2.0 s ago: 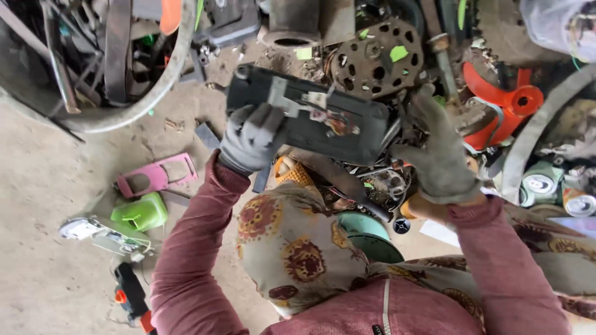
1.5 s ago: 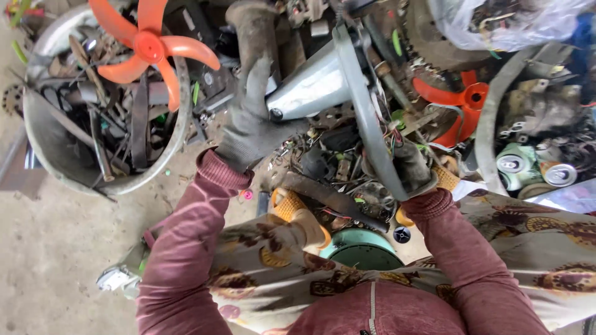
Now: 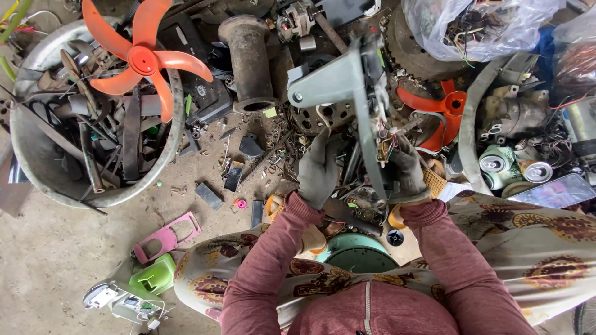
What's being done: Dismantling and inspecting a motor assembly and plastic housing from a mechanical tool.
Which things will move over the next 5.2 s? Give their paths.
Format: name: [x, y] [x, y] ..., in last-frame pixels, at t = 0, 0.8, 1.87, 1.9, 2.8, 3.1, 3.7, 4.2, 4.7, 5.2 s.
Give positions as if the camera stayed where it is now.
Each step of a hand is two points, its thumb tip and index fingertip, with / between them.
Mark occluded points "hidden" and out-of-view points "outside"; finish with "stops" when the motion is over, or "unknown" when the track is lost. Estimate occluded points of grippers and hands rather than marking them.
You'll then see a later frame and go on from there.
grey plastic fan housing: [359, 102] [340, 108] [309, 110] [310, 108] [320, 122] [319, 120] [329, 130] [318, 239] [330, 240] [329, 239]
white power cord: [322, 115] hidden [256, 111] [261, 109] [274, 124] [268, 111] [339, 158] [328, 222] [336, 213] [343, 205]
left hand: [332, 144]/[330, 128] [280, 130]/[271, 116] [320, 137]/[316, 124] [320, 136]/[316, 123] [325, 144]/[318, 131] [319, 140]/[311, 136] [326, 155]/[319, 143] [344, 198]/[335, 167] [328, 191]/[326, 182] [330, 189]/[327, 181]
right hand: [386, 149]/[380, 134] [367, 153]/[365, 138] [330, 151]/[330, 144] [330, 154]/[330, 148] [326, 160]/[332, 154] [326, 172]/[330, 173] [334, 170]/[336, 167] [322, 240]/[318, 232] [416, 246]/[409, 258] [340, 229]/[337, 224]

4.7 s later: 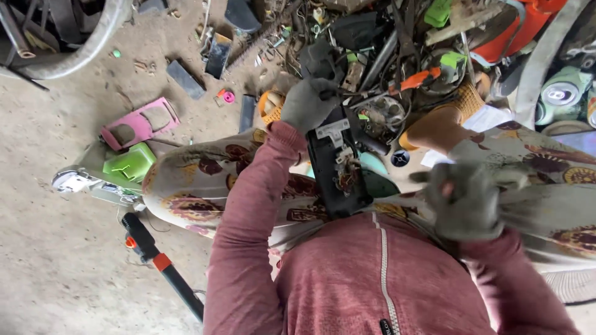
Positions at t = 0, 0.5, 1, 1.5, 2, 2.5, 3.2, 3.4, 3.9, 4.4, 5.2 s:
grey plastic fan housing: [335, 160] [336, 162] [341, 165] [346, 165] [354, 165] [358, 160] [368, 157] [367, 157] [370, 150] [410, 55] [458, 93]
white power cord: [349, 133] [359, 122] [390, 127] [384, 134] [391, 154] [415, 130] [396, 145] [396, 144] [402, 136] [478, 76] outside
left hand: [338, 100]/[336, 87] [343, 98]/[339, 86] [344, 101]/[341, 90] [351, 105]/[348, 90] [367, 116]/[365, 98] [390, 94]/[365, 88] [401, 103]/[375, 97] [403, 103]/[374, 97] [408, 103]/[385, 95] [384, 148]/[360, 79] [379, 121]/[384, 124]
right hand: [455, 187]/[442, 200] [352, 153]/[348, 144] [370, 161]/[353, 156] [381, 169]/[362, 156] [378, 193]/[376, 187] [407, 148]/[389, 143] [382, 175]/[374, 165] [382, 171]/[380, 168] [385, 177]/[382, 167] [467, 119]/[452, 132] [422, 118]/[422, 39]

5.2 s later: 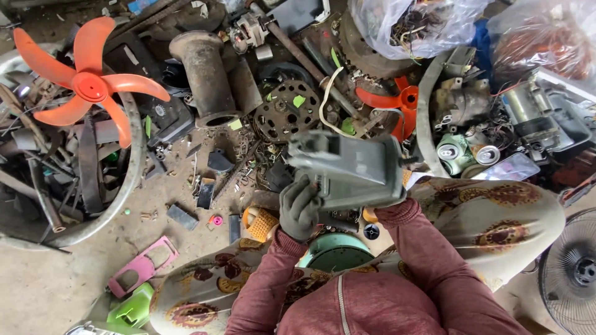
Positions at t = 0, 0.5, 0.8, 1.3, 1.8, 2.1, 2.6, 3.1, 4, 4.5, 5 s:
grey plastic fan housing: [352, 169] [296, 134] [305, 121] [315, 128] [308, 131] [311, 125] [321, 120] [330, 113] [321, 119] [323, 121] [328, 127]
white power cord: [324, 104] [374, 107] [324, 96] [291, 109] [254, 100] [254, 99] [254, 101] [266, 92] [252, 95] [248, 97] [268, 94]
dark metal scissors: hidden hidden hidden hidden hidden hidden hidden hidden [340, 180] [306, 134] [316, 129]
left hand: [318, 196]/[317, 197] [287, 159]/[284, 148] [329, 158]/[317, 140] [305, 120]/[305, 112] [291, 123]/[288, 112] [290, 117]/[286, 108] [295, 110]/[294, 105] [297, 100]/[298, 93] [287, 101]/[288, 97] [291, 114]/[292, 107] [274, 118]/[280, 112]
right hand: [328, 187]/[316, 145] [350, 146]/[338, 140] [309, 131]/[307, 136] [332, 119]/[326, 113] [351, 170]/[355, 156] [351, 166]/[364, 149] [345, 178]/[354, 149] [344, 173]/[360, 148] [346, 194]/[332, 203] [315, 141]/[293, 138] [328, 130]/[304, 124]

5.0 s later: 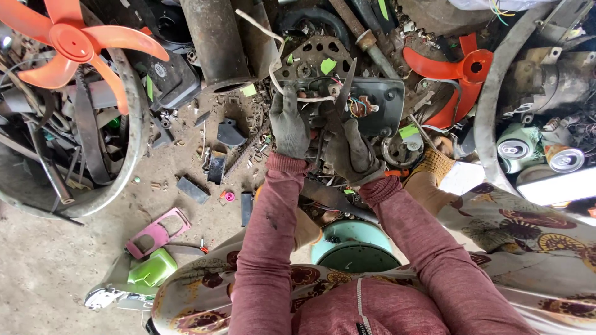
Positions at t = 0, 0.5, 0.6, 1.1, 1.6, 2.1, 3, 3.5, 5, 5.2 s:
grey plastic fan housing: [354, 106] [349, 113] [347, 115] [362, 117] [368, 120] [368, 120] [352, 146] [322, 169] [205, 175] [209, 182]
white power cord: [277, 58] [292, 45] [289, 42] [333, 55] [234, 11] [286, 65] hidden hidden hidden hidden
dark metal scissors: [339, 110] [326, 121] [323, 123] [336, 126] [340, 140] [339, 198] [353, 204] [353, 204] hidden hidden
left hand: [285, 91]/[293, 83] [277, 73]/[290, 75] [277, 62]/[293, 65] [304, 85]/[316, 85] [211, 37]/[232, 39] [284, 106]/[290, 102] [351, 121]/[318, 103] [306, 150]/[274, 103] [120, 187]/[121, 162] [133, 197]/[131, 171]
right hand: [356, 121]/[323, 106] [326, 148]/[313, 144] [324, 153]/[312, 150] [336, 140]/[322, 137] [330, 171]/[340, 149] [344, 196]/[329, 193] [435, 43]/[430, 13] [354, 121]/[348, 103] [356, 144]/[366, 145] [369, 175]/[371, 175]

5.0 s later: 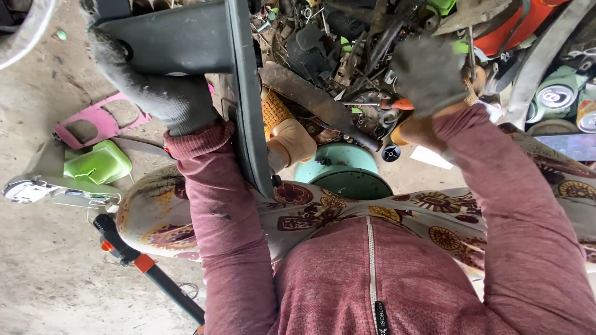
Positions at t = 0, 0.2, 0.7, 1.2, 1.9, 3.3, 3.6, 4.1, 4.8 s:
grey plastic fan housing: [223, 65] [232, 75] [249, 88] [262, 79] [267, 84] [243, 77] [244, 82] [248, 77] [247, 76]
orange-handled screwdriver: [389, 104] [401, 101] [453, 86] [369, 119] [364, 122] [330, 100] [334, 110] [335, 97] [326, 107]
left hand: [103, 56]/[99, 16] [126, 75]/[114, 36] [145, 54]/[180, 8] [182, 55]/[224, 5] [213, 40]/[233, 3] [173, 33]/outside [175, 35]/outside [168, 35]/outside [168, 31]/outside
right hand: [398, 63]/[408, 68] [393, 105]/[393, 106] [465, 143]/[459, 111] [401, 167]/[390, 129] [378, 174]/[383, 132] [360, 156]/[349, 98] [369, 179]/[340, 137] [363, 169]/[348, 147] [370, 188]/[345, 180]

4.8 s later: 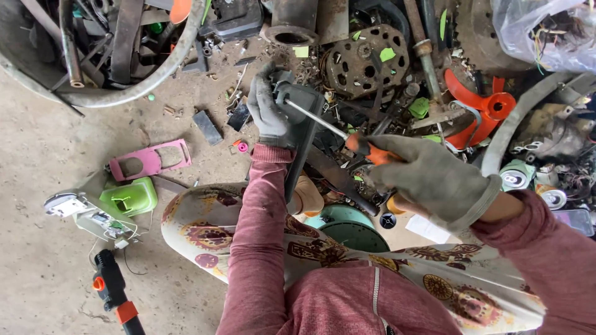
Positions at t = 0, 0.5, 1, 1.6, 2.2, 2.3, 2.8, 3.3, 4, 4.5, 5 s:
orange-handled screwdriver: [356, 143] [362, 141] [370, 125] [365, 129] [363, 128] [359, 134] [362, 128] [366, 131] [363, 132] [353, 140] [361, 131]
right hand: [387, 190]/[371, 181] [396, 183]/[384, 180] [413, 144]/[400, 111] [387, 187]/[376, 138] [407, 150]/[395, 133] [394, 152]/[376, 130] [393, 154]/[378, 123] [384, 161]/[370, 142] [386, 162]/[389, 148] [402, 162]/[385, 145] [397, 146]/[392, 119]

